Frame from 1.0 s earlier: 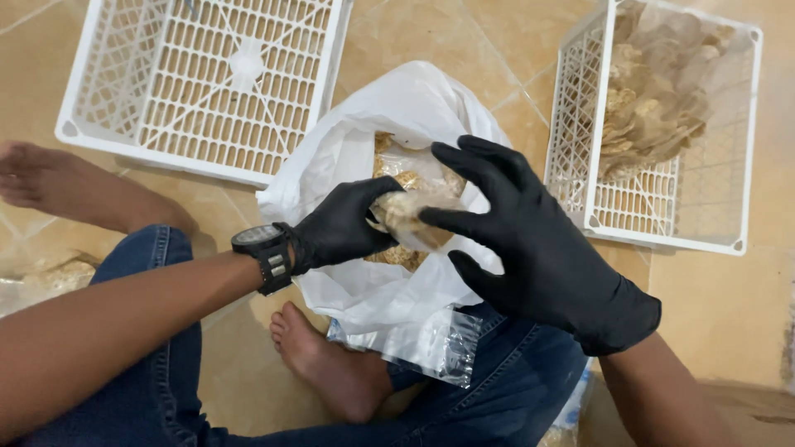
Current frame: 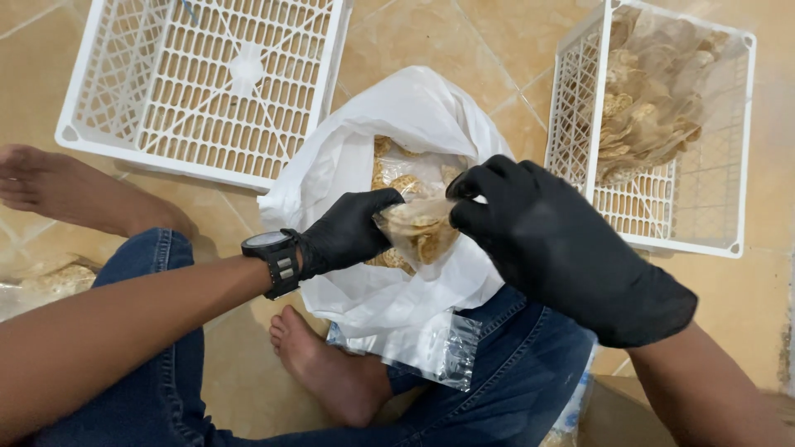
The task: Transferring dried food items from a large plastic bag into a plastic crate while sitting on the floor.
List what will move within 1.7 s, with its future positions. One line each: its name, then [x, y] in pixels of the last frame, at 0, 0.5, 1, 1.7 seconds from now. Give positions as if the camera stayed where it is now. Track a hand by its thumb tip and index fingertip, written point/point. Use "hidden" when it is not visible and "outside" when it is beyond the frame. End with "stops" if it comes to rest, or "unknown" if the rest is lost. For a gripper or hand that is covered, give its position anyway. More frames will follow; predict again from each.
small clear bag of dried chips: [417, 228] [427, 215] [484, 238] [724, 243]
left hand: [396, 232]/[402, 218] [410, 227]/[408, 212] [446, 241]/[451, 213] [581, 244]/[590, 216]
right hand: [463, 224]/[457, 219] [461, 233]/[451, 221] [446, 273]/[479, 202] [678, 250]/[711, 223]

